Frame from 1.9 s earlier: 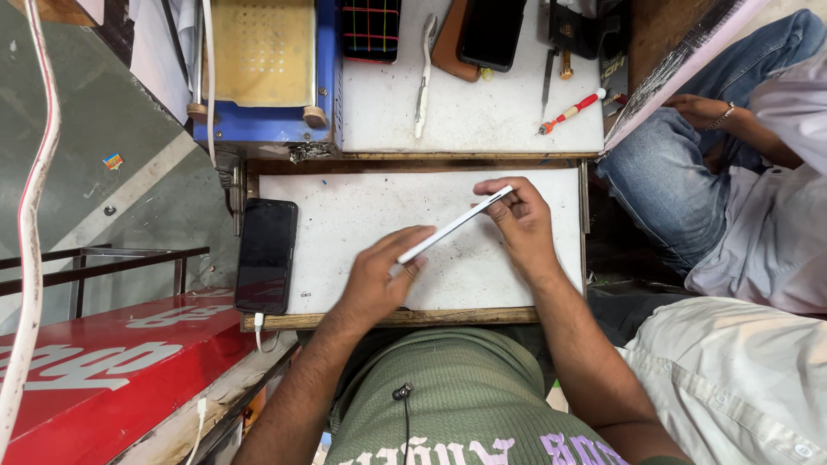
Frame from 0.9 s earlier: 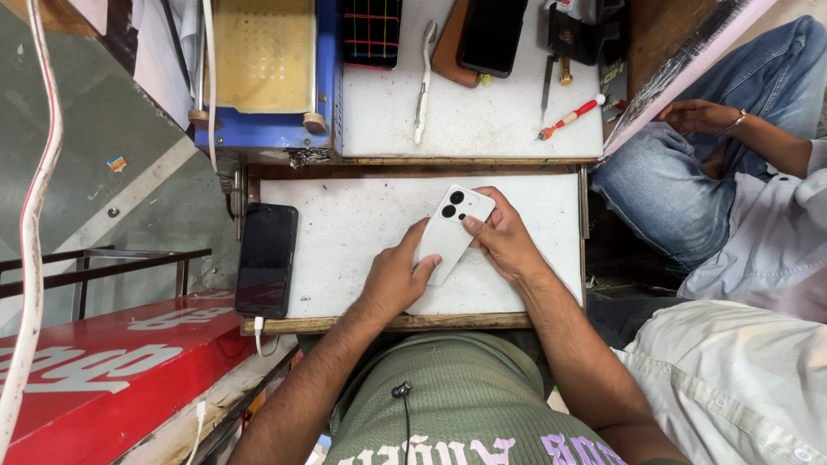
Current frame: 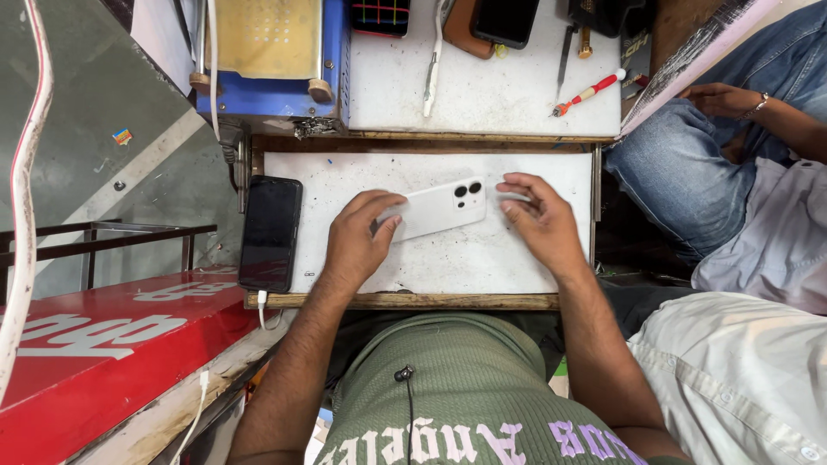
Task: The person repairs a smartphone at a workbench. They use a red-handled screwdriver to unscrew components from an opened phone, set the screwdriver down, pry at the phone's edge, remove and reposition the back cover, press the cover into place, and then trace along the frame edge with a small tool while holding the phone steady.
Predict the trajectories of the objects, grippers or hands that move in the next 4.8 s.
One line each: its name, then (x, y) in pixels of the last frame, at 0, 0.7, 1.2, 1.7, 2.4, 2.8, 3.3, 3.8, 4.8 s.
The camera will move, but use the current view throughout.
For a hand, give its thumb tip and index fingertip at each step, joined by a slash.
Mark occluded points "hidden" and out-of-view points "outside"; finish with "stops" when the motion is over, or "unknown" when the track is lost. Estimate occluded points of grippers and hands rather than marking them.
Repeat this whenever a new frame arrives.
white smartphone: (430, 211) (440, 218) (443, 227) (446, 230) (444, 230) (463, 209) (474, 214) (458, 214) (444, 213)
white toothbrush: (434, 57) (434, 57) (434, 57) (434, 57) (434, 57) (434, 57) (434, 57) (434, 57) (425, 40)
left hand: (399, 220)/(402, 199) (431, 249)/(432, 234) (427, 246)/(418, 212) (435, 238)/(427, 215) (429, 234)/(423, 215) (460, 255)/(449, 213) (503, 260)/(468, 200) (460, 251)/(453, 204) (433, 70)/(425, 35)
right hand: (503, 208)/(506, 180) (482, 244)/(477, 224) (455, 236)/(448, 204) (452, 237)/(449, 207) (459, 226)/(465, 208) (478, 175)/(477, 150) (450, 169)/(442, 149) (464, 167)/(453, 151) (466, 246)/(470, 192)

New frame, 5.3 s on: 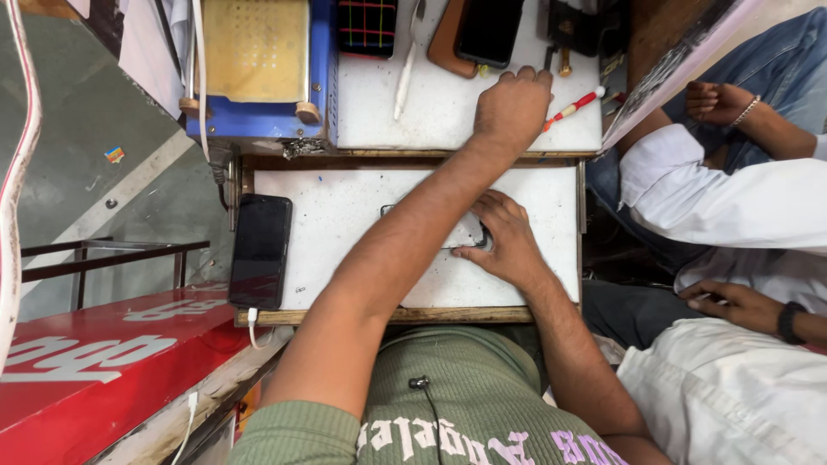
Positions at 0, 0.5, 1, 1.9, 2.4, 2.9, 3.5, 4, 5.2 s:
white smartphone: (452, 232) (434, 225) (423, 224) stops
thin metal blade tool: (548, 65) (472, 105) (377, 236) (393, 220) (380, 219) (378, 220) (410, 231) (415, 230) (397, 226)
left hand: (548, 99)/(544, 78) (469, 124)/(465, 115) (390, 223)/(397, 214) (399, 212)/(397, 208) (389, 206)/(389, 205) (387, 207)/(388, 207) (408, 218)/(413, 221) (418, 217)/(422, 223) (410, 211)/(408, 206)
right hand: (450, 255)/(462, 200) (452, 256)/(461, 199) (437, 265)/(450, 204) (436, 267)/(449, 207) (434, 267)/(448, 208) (435, 268)/(448, 209) (436, 269)/(450, 207) (437, 270)/(456, 196) (453, 271)/(474, 210)

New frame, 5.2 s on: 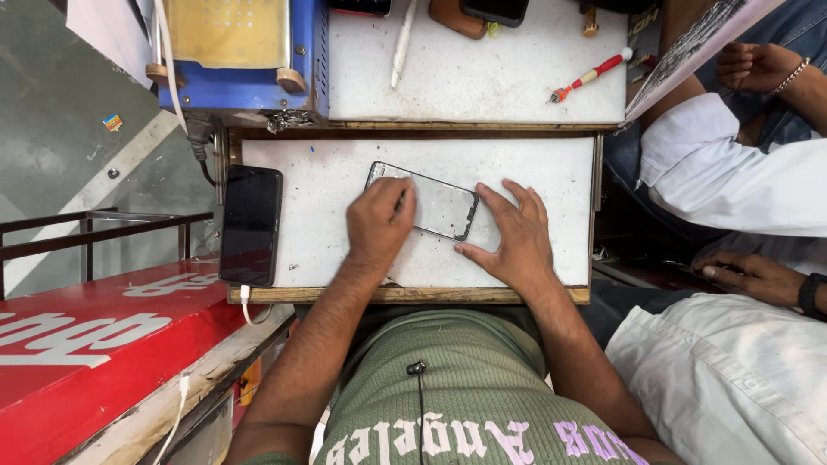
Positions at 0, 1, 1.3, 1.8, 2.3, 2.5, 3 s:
thin metal blade tool: (398, 203) (354, 221) (357, 222) (365, 222) (369, 220) (372, 213) (367, 221)
left hand: (412, 187)/(410, 182) (365, 199)/(362, 196) (368, 199)/(365, 193) stops
right hand: (457, 250)/(480, 187) (462, 249)/(484, 191) (461, 249)/(483, 193) (462, 248)/(483, 208) (463, 248)/(485, 211) (462, 246)/(484, 203) (462, 246)/(485, 211)

